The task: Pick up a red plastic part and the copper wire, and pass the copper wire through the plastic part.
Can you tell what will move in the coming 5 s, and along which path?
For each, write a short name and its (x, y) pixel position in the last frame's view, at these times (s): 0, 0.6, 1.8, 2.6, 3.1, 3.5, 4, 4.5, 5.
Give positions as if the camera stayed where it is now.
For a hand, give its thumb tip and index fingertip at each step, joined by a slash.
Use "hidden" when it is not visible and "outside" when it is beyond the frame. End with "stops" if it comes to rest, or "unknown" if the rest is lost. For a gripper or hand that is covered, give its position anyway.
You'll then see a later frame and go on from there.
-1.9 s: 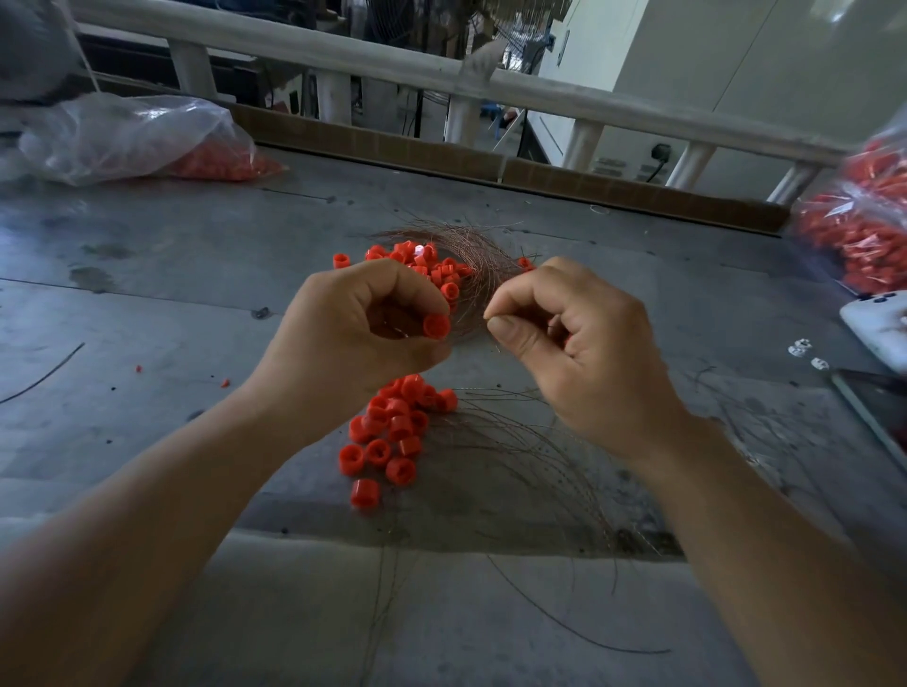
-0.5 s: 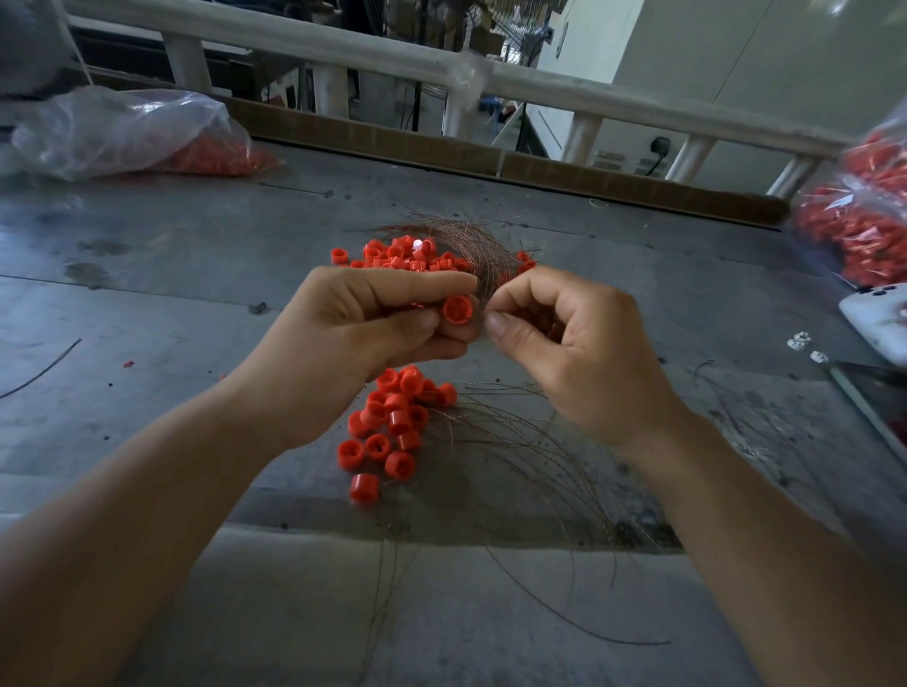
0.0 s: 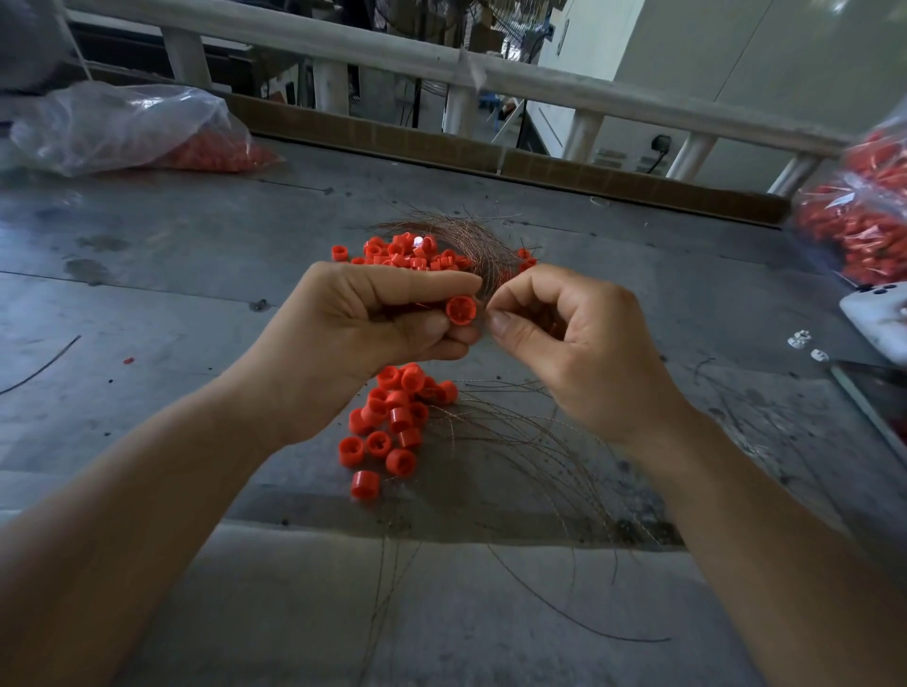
red plastic cap: (461, 309) (461, 307) (453, 292) (455, 298) (457, 300) (458, 303) (452, 312) (448, 324) (453, 332)
thin copper wire: (482, 310) (483, 310) (515, 290) (505, 351) (506, 355) (506, 356) (484, 364) hidden hidden
small red plastic insert: hidden hidden hidden hidden hidden (563, 298) (495, 300) (462, 324) (461, 332)
left hand: (441, 334)/(483, 295) (439, 330)/(488, 276) (435, 317)/(474, 288) (440, 324)/(476, 295) (438, 325)/(473, 294) (442, 321)/(479, 298) (436, 334)/(477, 305) (446, 343)/(460, 315) (450, 349)/(468, 326)
right hand: (473, 317)/(480, 327) (475, 313)/(480, 325) (549, 259)/(563, 270) (556, 322)/(549, 321) (542, 328)/(541, 326) (552, 306)/(557, 289) (486, 316)/(476, 289) (446, 345)/(448, 310) (447, 349)/(448, 314)

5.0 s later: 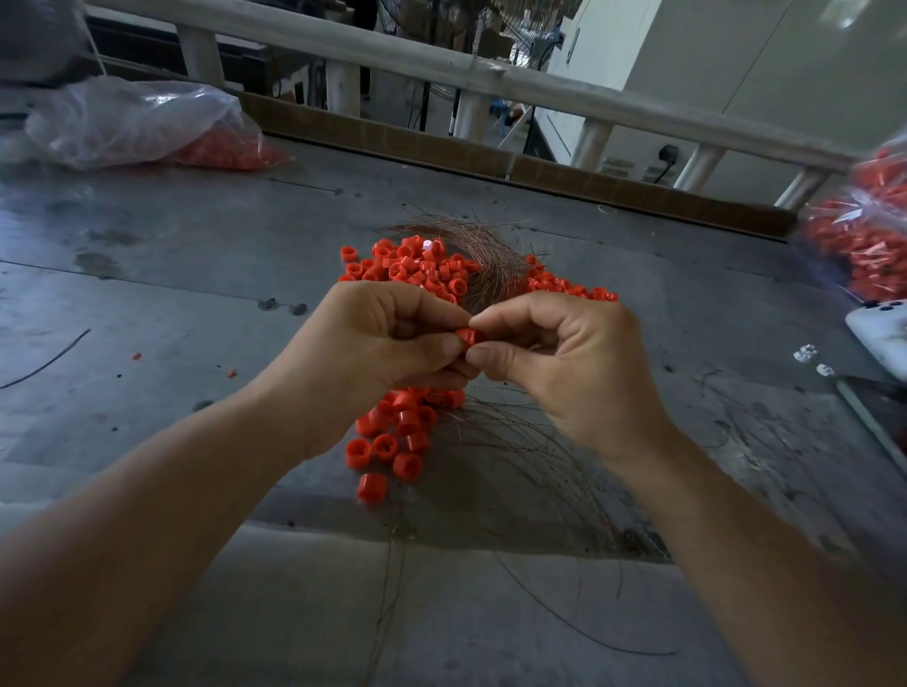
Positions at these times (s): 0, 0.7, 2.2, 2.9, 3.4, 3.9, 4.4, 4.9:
thin copper wire: hidden hidden (464, 425) (478, 322) (484, 392) hidden hidden hidden
left hand: (462, 354)/(480, 331) (468, 357)/(498, 346) (503, 356)/(499, 293) (432, 303)/(436, 287) (456, 356)/(435, 360) (362, 297)/(362, 250) (350, 285)/(380, 280) (436, 331)/(447, 312)
right hand: (458, 353)/(461, 319) (465, 353)/(464, 320) (434, 377)/(450, 346) (512, 326)/(506, 342) (491, 406)/(502, 402) (492, 356)/(496, 364) (519, 323)/(522, 334) (467, 352)/(473, 307)

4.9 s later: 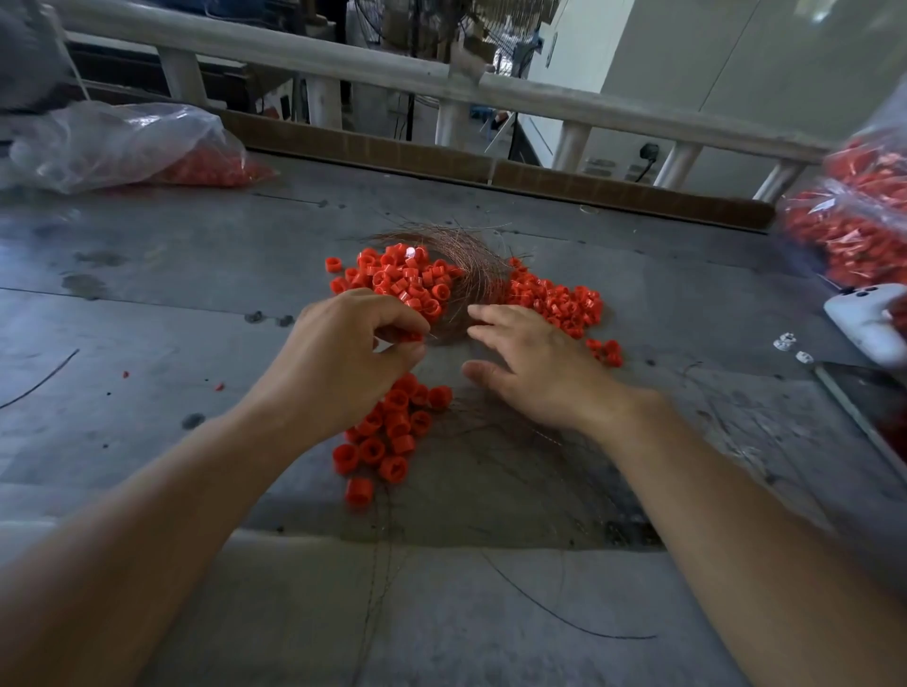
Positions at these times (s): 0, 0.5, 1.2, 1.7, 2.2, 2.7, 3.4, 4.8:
red plastic cap: (410, 339) (409, 339) (411, 341) (415, 325) (457, 335) (439, 321) (440, 328) (458, 326)
thin copper wire: hidden hidden (478, 316) (519, 268) (479, 303) (467, 315) (473, 314) (477, 320)
left hand: (421, 340)/(432, 321) (420, 342)/(431, 323) (419, 344)/(432, 327) (429, 337)/(441, 319) (470, 359)/(483, 316) (455, 340)/(468, 297) (445, 358)/(457, 313) (444, 348)/(472, 306)
right hand: (454, 359)/(458, 314) (453, 351)/(455, 320) (488, 322)/(479, 314) (546, 259)/(561, 247) (466, 312)/(447, 275) (470, 322)/(467, 311) (482, 306)/(484, 314) (470, 320)/(478, 335)

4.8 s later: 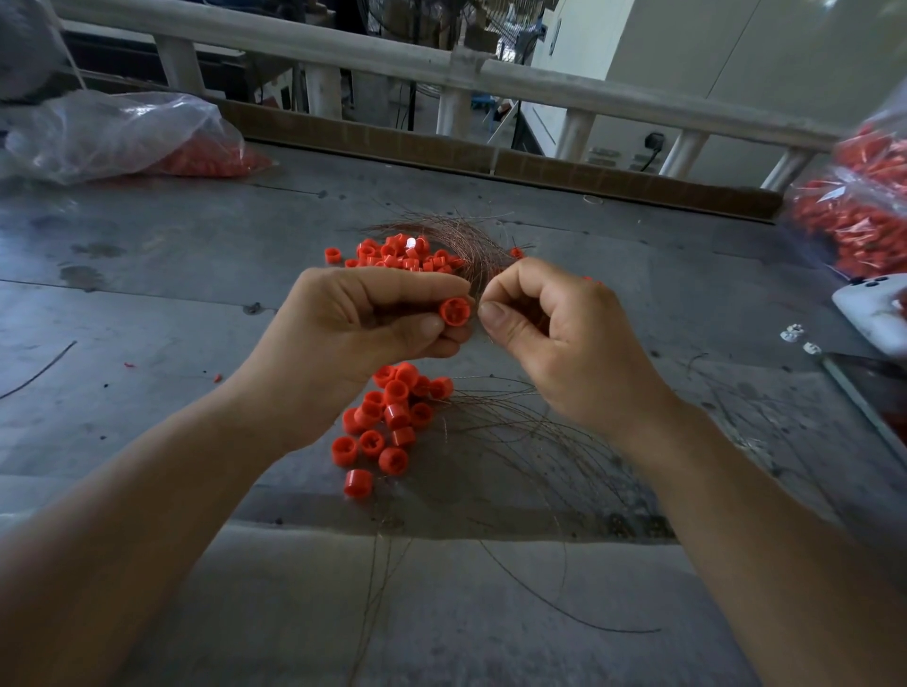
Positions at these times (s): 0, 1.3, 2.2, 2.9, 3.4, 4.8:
red plastic cap: (455, 310) (456, 314) (449, 302) (455, 310) (450, 314) (445, 327)
thin copper wire: (475, 305) (478, 330) (491, 366) (489, 371) (473, 375) hidden
small red plastic insert: hidden hidden hidden (581, 320) (536, 277) (458, 325)
left hand: (440, 332)/(469, 290) (443, 342)/(478, 309) (432, 331)/(468, 301) (447, 337)/(474, 308) (439, 338)/(470, 311) (440, 346)/(459, 315)
right hand: (468, 306)/(475, 319) (447, 341)/(482, 311) (564, 336)/(567, 327) (556, 332)/(570, 312) (523, 299)/(525, 260) (436, 345)/(439, 302)

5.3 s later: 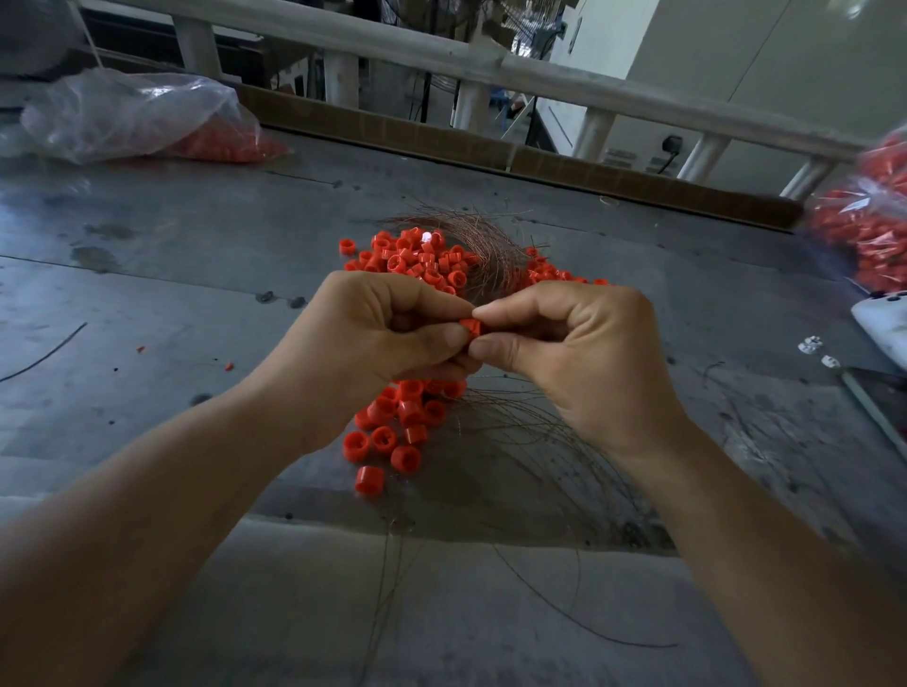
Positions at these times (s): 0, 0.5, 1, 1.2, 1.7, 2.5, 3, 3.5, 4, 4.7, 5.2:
red plastic cap: (468, 327) (473, 330) (479, 336) (482, 348) (481, 345) (442, 278) (436, 319) (432, 351) (429, 376) stops
thin copper wire: hidden hidden hidden hidden hidden (462, 378) (487, 338) (489, 380) hidden hidden hidden
left hand: (466, 345)/(484, 322) (464, 346)/(493, 334) (464, 354)/(497, 346) (467, 366)/(499, 315) (496, 373)/(506, 257) (432, 273)/(484, 238) (442, 349)/(446, 321) (466, 356)/(448, 363) (359, 282)/(362, 249) (377, 260)/(395, 246) (447, 302)/(448, 293)
right hand: (458, 348)/(461, 304) (463, 341)/(466, 289) (464, 352)/(470, 317) (462, 362)/(440, 321) (453, 356)/(454, 353) (473, 338)/(445, 316) (517, 342)/(513, 343) (501, 386)/(511, 389) (508, 353)/(522, 362) (512, 341)/(519, 349) (483, 328)/(476, 313)

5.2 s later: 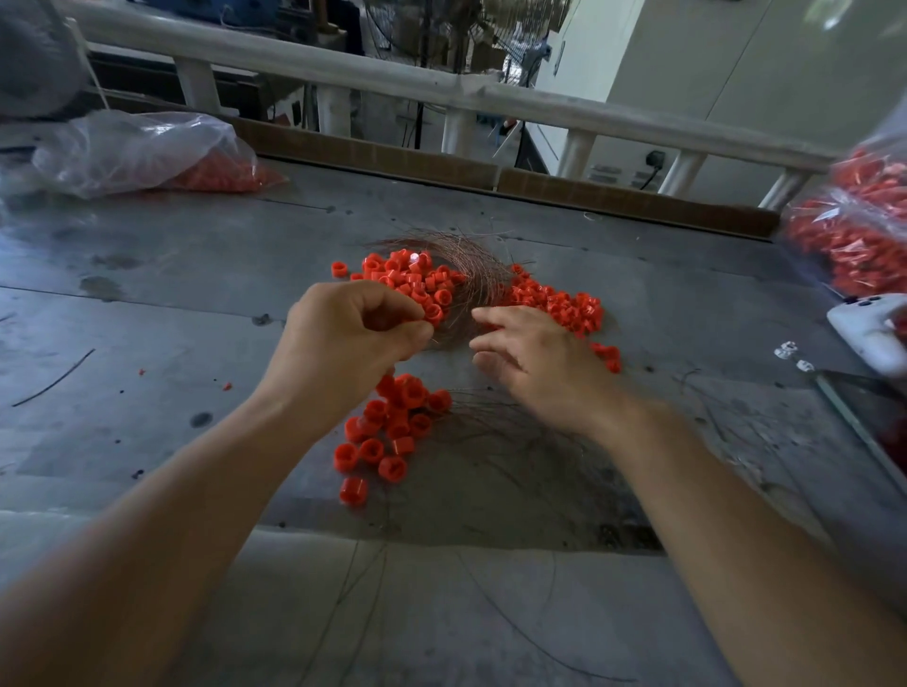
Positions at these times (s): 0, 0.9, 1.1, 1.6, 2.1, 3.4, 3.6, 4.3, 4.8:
red plastic cap: hidden (416, 328) (425, 330) (431, 327) (436, 324) (463, 317) (461, 316) (465, 320) (467, 327)
thin copper wire: hidden (487, 324) (491, 307) (466, 337) (474, 322) (486, 318) (485, 316) (485, 323) (490, 346)
left hand: (431, 325)/(431, 316) (434, 334)/(437, 317) (450, 349)/(446, 319) (468, 350)/(471, 334) (463, 345)/(469, 313) (454, 349)/(491, 294) (447, 345)/(485, 289) (468, 353)/(487, 312) (456, 355)/(489, 328)
right hand: (468, 347)/(462, 332) (496, 326)/(487, 314) (507, 300)/(498, 290) (465, 341)/(470, 326) (491, 312)/(482, 307) (489, 311)/(491, 322) (488, 316)/(488, 324) (484, 320)/(482, 327) (474, 333)/(475, 339)

